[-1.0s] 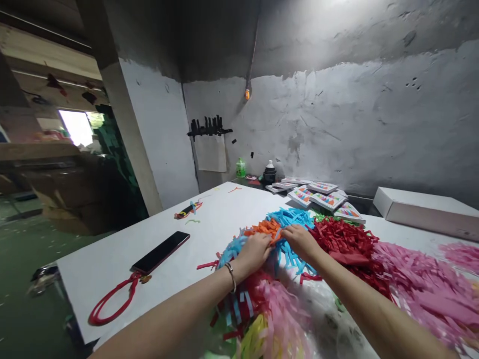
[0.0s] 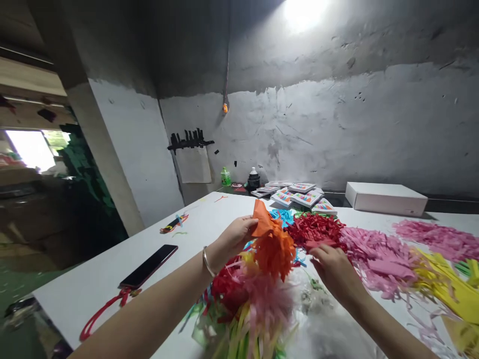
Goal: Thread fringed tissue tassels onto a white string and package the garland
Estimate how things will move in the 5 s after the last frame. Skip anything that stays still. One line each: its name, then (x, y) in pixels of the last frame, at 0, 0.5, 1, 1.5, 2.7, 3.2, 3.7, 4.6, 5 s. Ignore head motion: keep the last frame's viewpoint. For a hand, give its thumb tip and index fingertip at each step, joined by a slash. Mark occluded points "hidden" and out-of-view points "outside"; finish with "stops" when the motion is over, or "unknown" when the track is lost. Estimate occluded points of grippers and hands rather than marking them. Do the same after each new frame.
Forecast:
stack of orange fringed tissue: (272, 243) (296, 295) (298, 322) (294, 322) (298, 327) (293, 323) (299, 328) stops
left hand: (268, 223)/(264, 227) (299, 265)/(298, 256) (303, 274)/(307, 272) (296, 275)/(303, 282) (289, 285)/(295, 296) (296, 275)/(302, 282) (297, 278)/(300, 286) (300, 281)/(301, 290) (300, 282)/(301, 292)
right hand: (311, 261)/(308, 260) (290, 254)/(289, 259) (299, 262)/(298, 271) (303, 262)/(304, 273) (297, 279)/(306, 288) (293, 290)/(300, 295) (301, 287)/(305, 302) (305, 291)/(309, 308) (310, 291)/(314, 305)

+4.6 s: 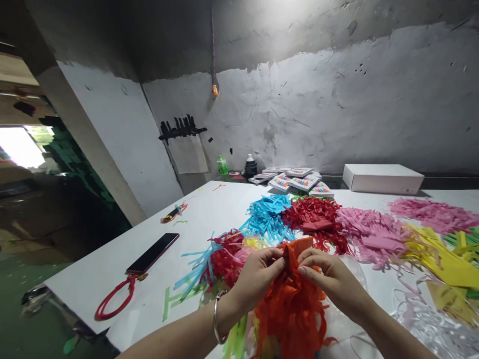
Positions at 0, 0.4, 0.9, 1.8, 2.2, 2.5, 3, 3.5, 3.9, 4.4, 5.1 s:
stack of orange fringed tissue: (290, 302) (291, 304) (291, 306) (292, 307) (291, 306) (293, 304) (282, 280) (280, 281) (279, 289) (284, 308) (287, 309)
left hand: (293, 259)/(295, 268) (293, 260)/(295, 269) (295, 262)/(296, 268) (296, 265)/(296, 270) (294, 265)/(297, 270) (293, 264)/(296, 268) (268, 247)/(270, 244) (269, 248)/(272, 245) (273, 253)/(278, 252) (283, 263)/(286, 263) (284, 266)/(288, 268)
right hand: (298, 268)/(302, 283) (303, 268)/(306, 280) (300, 280)/(305, 288) (298, 281)/(301, 291) (305, 279)/(305, 281) (309, 278)/(310, 281) (318, 278)/(310, 278) (313, 275)/(316, 269) (317, 265)/(313, 270) (292, 271)/(289, 281) (297, 269)/(304, 283)

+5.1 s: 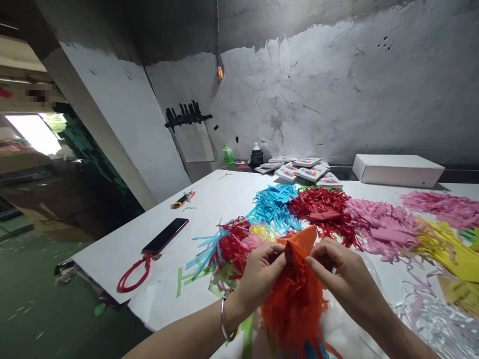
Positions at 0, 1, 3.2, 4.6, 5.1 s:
stack of orange fringed tissue: (296, 294) (297, 301) (249, 205) stops
blue tissue tassel: (313, 350) hidden outside outside outside
left hand: (293, 253)/(296, 255) (293, 260)/(297, 266) outside outside outside
right hand: (306, 257)/(313, 270) (314, 250)/(309, 255) unknown

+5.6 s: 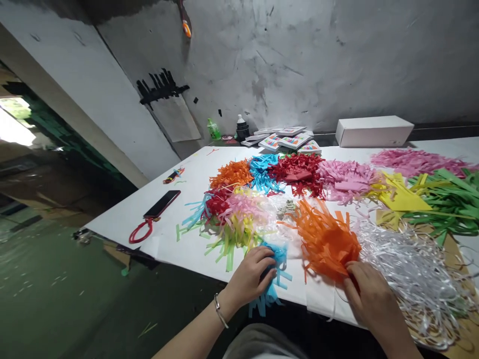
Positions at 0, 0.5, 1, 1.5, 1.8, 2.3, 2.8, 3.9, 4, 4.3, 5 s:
orange fringed tissue sheet: (328, 242) (327, 240) (324, 240) (324, 242) (326, 244) (347, 252) (320, 246) (319, 245) (319, 245) (321, 243) (322, 249)
blue tissue tassel: (271, 273) (254, 248) stops
clear plastic bag with small items: (285, 218) (285, 218) (285, 218) (285, 218) (285, 218) (288, 210) (287, 205) stops
left hand: (274, 269)/(278, 267) (312, 277)/(322, 268) (318, 266)/(323, 270) (319, 271)/(321, 274) (321, 275)/(326, 276) (302, 239)/(308, 233) (316, 275)/(326, 264) (324, 281)/(329, 268) (326, 284)/(330, 270) (320, 275)/(327, 267) (325, 281)/(332, 271)
right hand: (346, 276)/(344, 271) (347, 278)/(340, 277) (346, 279)/(337, 272) (344, 282)/(337, 275) (352, 282)/(342, 274) (384, 280)/(379, 271) (341, 277)/(331, 262) (344, 283)/(330, 275) stops

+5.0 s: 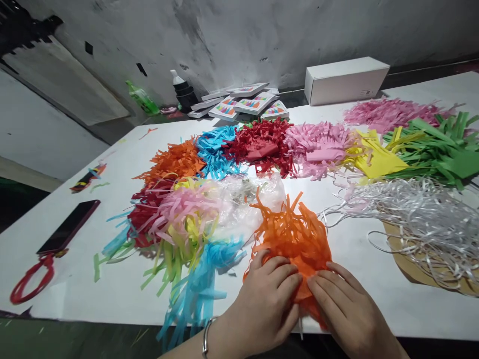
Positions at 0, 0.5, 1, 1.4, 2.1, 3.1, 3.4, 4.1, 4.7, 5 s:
orange fringed tissue sheet: (296, 254) (294, 256) (296, 259) (290, 264) (303, 268) (295, 268) (294, 267) (294, 272) stops
left hand: (300, 303)/(309, 284) (285, 290)/(301, 281) (288, 292)/(299, 282) (244, 270)/(267, 246) (278, 295)/(299, 276) (279, 281)/(289, 281) (278, 280)/(287, 282) (276, 267)/(284, 272) (272, 256)/(272, 262) (272, 255)/(273, 263)
right hand: (324, 300)/(308, 287) (320, 293)/(302, 283) (320, 297)/(299, 286) (325, 288)/(307, 277) (406, 284)/(398, 260) (330, 279)/(316, 257) (316, 290)/(297, 275) (308, 271)/(302, 263) (313, 253)/(307, 248) (304, 271)/(306, 251)

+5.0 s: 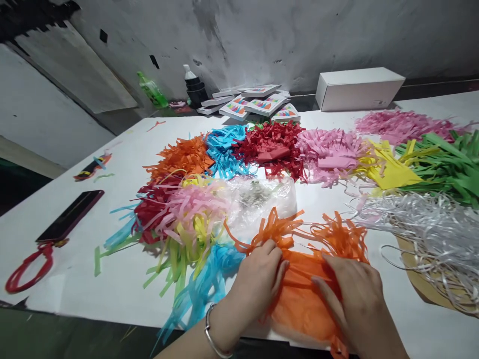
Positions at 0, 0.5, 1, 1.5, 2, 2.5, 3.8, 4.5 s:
left hand: (282, 261)/(283, 269) (291, 302)/(306, 300) (288, 275)/(288, 287) (287, 265)/(286, 270) (297, 282)/(305, 279) (282, 268)/(283, 275) (281, 272)/(283, 279) (291, 275)/(291, 278)
right hand: (318, 281)/(320, 261) (329, 304)/(317, 307) (328, 278)/(327, 286) (336, 292)/(323, 280) (319, 295)/(311, 289) (330, 276)/(327, 282) (328, 272)/(327, 276) (309, 285)/(301, 291)

